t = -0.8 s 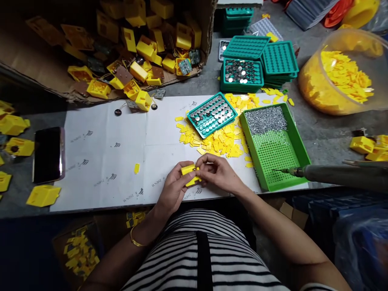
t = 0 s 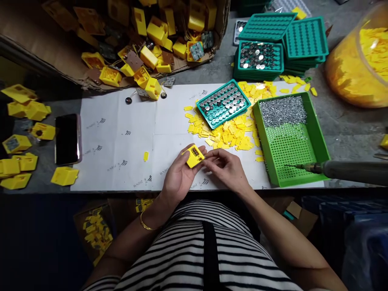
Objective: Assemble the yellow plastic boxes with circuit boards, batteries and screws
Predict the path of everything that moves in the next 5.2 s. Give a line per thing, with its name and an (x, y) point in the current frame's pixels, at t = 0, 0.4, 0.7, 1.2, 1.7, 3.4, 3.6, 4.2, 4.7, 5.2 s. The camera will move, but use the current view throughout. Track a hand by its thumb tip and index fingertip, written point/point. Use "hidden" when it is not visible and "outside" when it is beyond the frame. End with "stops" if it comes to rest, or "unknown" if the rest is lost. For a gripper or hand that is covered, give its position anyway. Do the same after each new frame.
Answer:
yellow plastic box: (194, 156) (196, 156) (195, 160) (194, 164) (196, 167) (222, 173) (229, 180) (247, 183) (247, 181) (247, 179)
grey electric screwdriver: (352, 171) (352, 171) (352, 171) (352, 171) (352, 171) (352, 171) outside outside outside hidden
flat yellow battery cover: hidden hidden hidden hidden hidden (225, 171) (232, 177) (250, 181) (249, 179) (250, 177)
left hand: (189, 150)/(194, 145) (191, 151)/(194, 143) (191, 156)/(197, 149) (192, 160)/(196, 152) (198, 164)/(195, 158) (220, 164)/(224, 162) (235, 172)/(234, 170) (256, 177)/(252, 175) (253, 175)/(251, 173) (252, 173)/(252, 171)
right hand: (201, 161)/(202, 157) (203, 161)/(201, 157) (199, 166)/(198, 160) (202, 166)/(198, 159) (220, 146)/(217, 147) unknown

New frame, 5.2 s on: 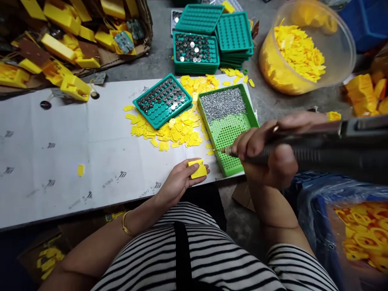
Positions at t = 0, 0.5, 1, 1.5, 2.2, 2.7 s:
yellow plastic box: (197, 169) (197, 169) (197, 168) (207, 174) (203, 123) (196, 165)
grey electric screwdriver: (321, 150) (291, 160) (286, 155) hidden (328, 84) (316, 87)
flat yellow battery cover: (199, 167) (200, 166) (200, 166) (210, 170) (207, 119) (199, 162)
left hand: (200, 162)/(202, 160) (201, 161)/(203, 160) (201, 162)/(203, 160) (214, 178)/(218, 167) (207, 117)/(212, 116) (199, 158)/(201, 156)
right hand: (278, 135)/(277, 123) (234, 163)/(234, 141) (241, 163)/(249, 145) (271, 153)/(280, 132) (256, 99)/(259, 93) (247, 100)/(256, 91)

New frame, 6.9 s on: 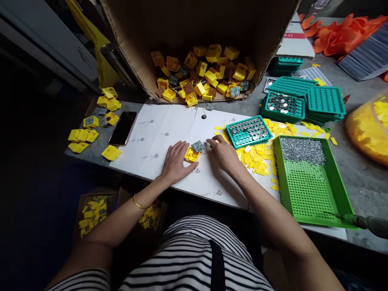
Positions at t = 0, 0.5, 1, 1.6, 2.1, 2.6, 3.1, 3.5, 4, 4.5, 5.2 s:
yellow plastic box: (192, 154) (193, 168) (193, 172) (188, 179) (209, 174) (210, 172) (222, 186) (216, 190) (219, 187) (218, 188) (217, 200)
small circuit board: (198, 146) (201, 164) (200, 164) (199, 180) (217, 172) (219, 178) (233, 179) (232, 182) (227, 173) (226, 177) (228, 186)
small round black speaker: (208, 145) (212, 168) (214, 171) (217, 175) (225, 189) (230, 189) (228, 190) (220, 194) (221, 192) (220, 197) (219, 206)
left hand: (195, 163)/(190, 144) (202, 173)/(198, 164) (192, 164)/(196, 164) (195, 187)/(190, 171) (209, 175)/(204, 168) (213, 181)/(209, 162) (225, 198)/(225, 180) (216, 182)/(220, 183) (216, 185)/(221, 175) (225, 197)/(221, 180) (225, 207)/(222, 194)
right hand: (213, 148)/(208, 143) (215, 167)/(212, 168) (217, 174)/(212, 172) (218, 177)/(217, 175) (225, 192)/(223, 189) (232, 190)/(228, 187) (228, 192)/(226, 187) (222, 196)/(221, 191) (224, 192)/(220, 191) (226, 196)/(219, 193) (227, 190)/(223, 183)

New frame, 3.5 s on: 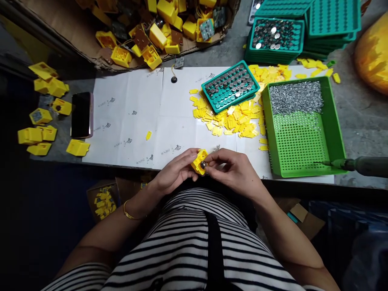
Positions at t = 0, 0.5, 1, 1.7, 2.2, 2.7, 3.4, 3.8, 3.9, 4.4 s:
yellow plastic box: (199, 162) (203, 158) (202, 160) (200, 172) (201, 174) (201, 169) (197, 163) (195, 164) (196, 165) (199, 168)
small circuit board: (216, 150) (210, 141) (210, 145) (212, 155) (217, 155) (208, 156) (197, 176) (196, 179) (198, 176) (201, 170)
small round black speaker: (204, 165) (206, 162) (205, 168) (203, 178) (202, 178) (204, 170) (201, 165) (200, 166) (200, 167) hidden
left hand: (197, 153)/(204, 153) (198, 156)/(205, 145) (209, 167)/(205, 150) (209, 178)/(207, 165) (210, 168)/(211, 168) (202, 160)/(205, 156) (200, 161)/(203, 152) (198, 167)/(202, 157) (198, 167)/(203, 158) (199, 171)/(208, 156)
right hand: (206, 167)/(204, 162) (208, 163)/(206, 161) (212, 166)/(203, 164) (211, 160)/(208, 153) (218, 154)/(217, 148) (208, 159)/(209, 154) (204, 179)/(196, 173) (205, 182)/(193, 176) (205, 179)/(196, 171) (207, 171)/(200, 162)

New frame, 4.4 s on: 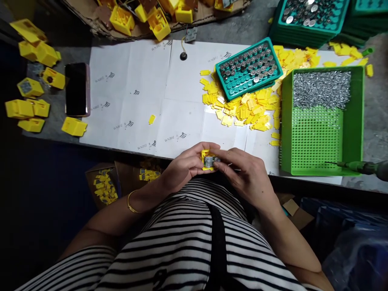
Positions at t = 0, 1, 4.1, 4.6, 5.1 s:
yellow plastic box: (208, 160) (240, 161) (270, 163) (256, 152) (246, 154)
grey electric screwdriver: (375, 169) hidden outside outside outside
small circuit board: (210, 162) (240, 160) (271, 164) (256, 152) (246, 155)
left hand: (209, 163)/(219, 148) (246, 158)/(246, 146) (289, 164)/(284, 154) (264, 152)/(264, 149) (252, 152)/(251, 150)

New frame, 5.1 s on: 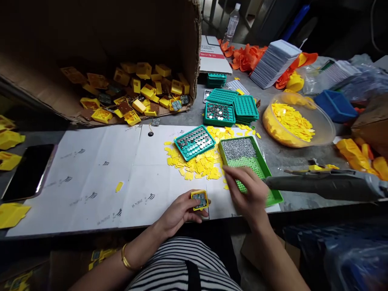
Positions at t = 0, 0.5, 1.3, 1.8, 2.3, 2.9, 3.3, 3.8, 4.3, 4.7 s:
yellow plastic box: (199, 200) (188, 200) (179, 192) (170, 177) (172, 180) (172, 182) (167, 180) (164, 177) (166, 175) (167, 180)
small circuit board: (199, 200) (188, 203) hidden hidden hidden hidden hidden hidden hidden hidden
silver button battery: hidden hidden hidden (176, 176) (176, 178) (176, 179) (171, 177) (167, 174) hidden hidden
left hand: (202, 198)/(204, 194) (183, 188)/(194, 189) (179, 196)/(185, 177) (176, 181)/(173, 168) (177, 180)/(171, 171) (175, 182)/(171, 174) (171, 179)/(168, 172) (166, 176)/(167, 167) (170, 176)/(171, 165) (172, 182)/(173, 171)

